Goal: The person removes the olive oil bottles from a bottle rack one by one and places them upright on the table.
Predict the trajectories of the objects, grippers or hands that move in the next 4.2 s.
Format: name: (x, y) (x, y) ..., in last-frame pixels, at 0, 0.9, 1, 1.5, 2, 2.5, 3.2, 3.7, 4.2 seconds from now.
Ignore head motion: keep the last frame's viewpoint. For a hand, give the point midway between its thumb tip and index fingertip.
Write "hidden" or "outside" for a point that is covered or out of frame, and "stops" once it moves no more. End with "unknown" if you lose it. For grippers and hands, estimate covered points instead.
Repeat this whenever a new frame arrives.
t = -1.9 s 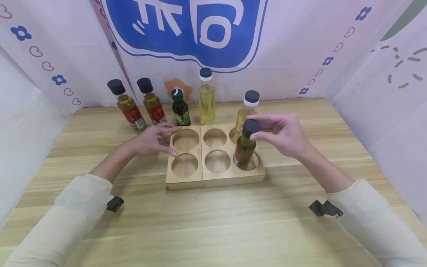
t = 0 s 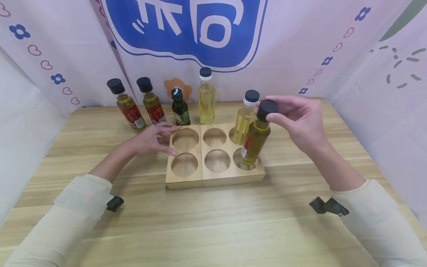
olive oil bottle with red label and black cap: (257, 136) (276, 124) (278, 122) (281, 119) (278, 117) (273, 116) (270, 114) (268, 112) (266, 107)
right hand: (257, 108) (284, 87) (285, 87) (288, 84) (284, 86) (278, 88) (272, 87) (269, 86) (267, 83)

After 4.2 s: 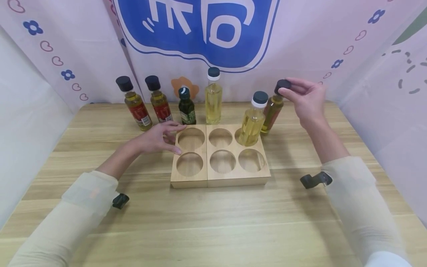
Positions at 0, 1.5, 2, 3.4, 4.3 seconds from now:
olive oil bottle with red label and black cap: (274, 109) (251, 103) (246, 102) (243, 101) (243, 100)
right hand: (275, 85) (256, 80) (249, 79) (240, 78) (250, 77)

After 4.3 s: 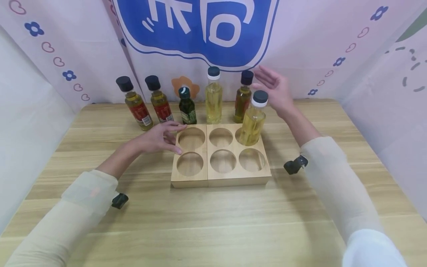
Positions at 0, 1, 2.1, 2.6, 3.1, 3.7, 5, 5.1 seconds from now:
clear bottle of pale yellow oil with white collar: (254, 121) (254, 121) (253, 120) (253, 120) (253, 119) (257, 116) (270, 105) (271, 103)
right hand: (250, 76) (263, 82) (250, 97) (251, 97) (253, 97) (257, 88) (275, 69) (276, 69)

